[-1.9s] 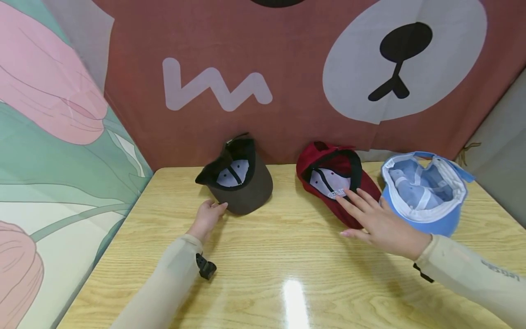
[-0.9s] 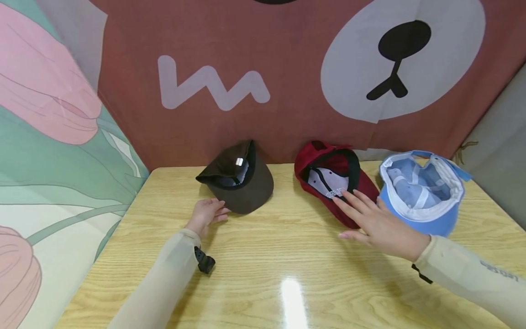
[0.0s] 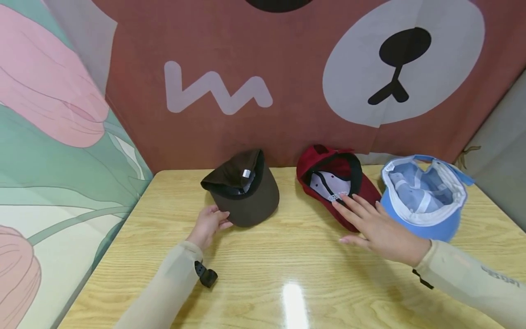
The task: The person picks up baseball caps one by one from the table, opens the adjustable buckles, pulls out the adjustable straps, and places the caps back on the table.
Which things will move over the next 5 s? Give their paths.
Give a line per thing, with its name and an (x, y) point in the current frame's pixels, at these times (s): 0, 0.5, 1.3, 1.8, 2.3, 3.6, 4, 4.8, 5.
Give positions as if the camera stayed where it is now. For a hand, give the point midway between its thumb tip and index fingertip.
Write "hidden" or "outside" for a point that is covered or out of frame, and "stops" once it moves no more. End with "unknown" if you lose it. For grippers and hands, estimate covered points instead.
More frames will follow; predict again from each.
dark brown baseball cap: (243, 188) (248, 192) (268, 200) (276, 202) (282, 204) (296, 203) (301, 208) (307, 211) (306, 210)
left hand: (230, 211) (234, 217) (251, 228) (257, 231) (262, 233) (280, 242) (275, 240) (286, 228) (296, 222)
right hand: (339, 222) (337, 224) (334, 225) (334, 225) (330, 224) (338, 219) (342, 216) (351, 219) (349, 220)

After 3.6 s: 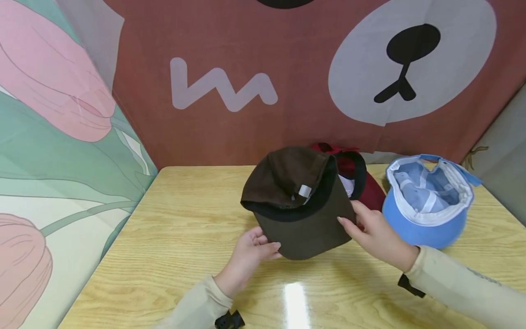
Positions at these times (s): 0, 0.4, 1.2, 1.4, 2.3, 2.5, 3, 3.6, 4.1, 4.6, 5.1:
dark brown baseball cap: (299, 201) (305, 206) (311, 208) (310, 208) (300, 210) (299, 211) (308, 214) (309, 216) (308, 221) (299, 217) (286, 214)
left hand: (283, 239) (278, 237) (289, 225) (300, 220) (302, 215) (298, 213) (281, 199) (269, 187) (270, 181) (282, 167) (287, 162)
right hand: (342, 218) (346, 215) (355, 218) (353, 218) (343, 222) (342, 222) (348, 222) (356, 224) (354, 225) (344, 224) (328, 199)

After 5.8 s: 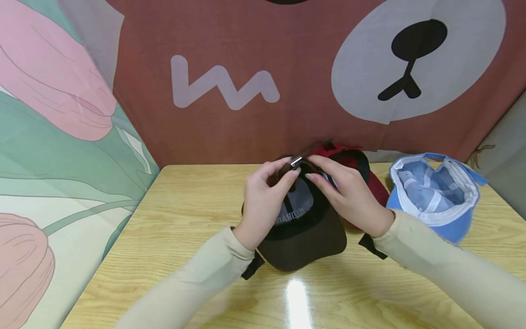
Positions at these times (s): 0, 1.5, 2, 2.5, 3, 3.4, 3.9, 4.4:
dark brown baseball cap: (296, 216) (331, 246) (326, 238) (320, 231) (312, 243) (306, 236) stops
left hand: (299, 165) (316, 195) (306, 195) (305, 185) stops
right hand: (310, 170) (320, 184) (327, 178) (324, 177) (319, 187) (325, 185) stops

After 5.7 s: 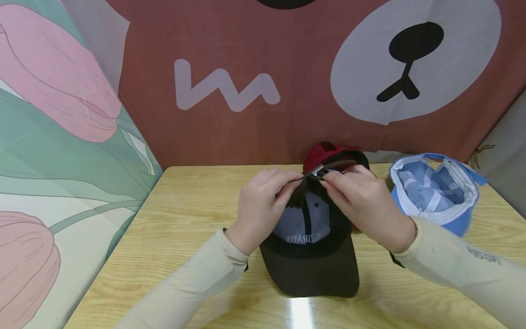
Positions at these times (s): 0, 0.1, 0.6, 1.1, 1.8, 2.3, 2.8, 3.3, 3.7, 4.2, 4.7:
dark brown baseball cap: (308, 235) (308, 235) (310, 234) (311, 235) (312, 236) (313, 235) (314, 230) (315, 225) stops
right hand: (324, 183) (325, 183) (327, 181) (327, 183) (328, 182) (328, 180) (331, 179) (331, 173) (334, 170) stops

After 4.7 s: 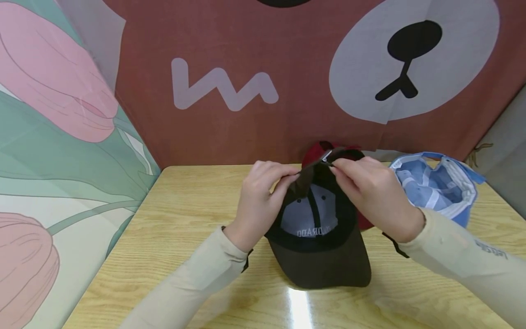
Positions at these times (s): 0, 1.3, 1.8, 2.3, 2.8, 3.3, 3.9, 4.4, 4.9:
dark brown baseball cap: (316, 226) (318, 225) (318, 224) (318, 225) (321, 225) (324, 219) (329, 209) (324, 207) (319, 200)
left hand: (302, 176) (298, 178) (296, 178) (295, 179) (294, 180) (292, 187) (290, 195) (280, 195) (275, 204)
right hand: (335, 170) (337, 170) (339, 172) (340, 169) (342, 166) (349, 160) (350, 154) (352, 151) (353, 151)

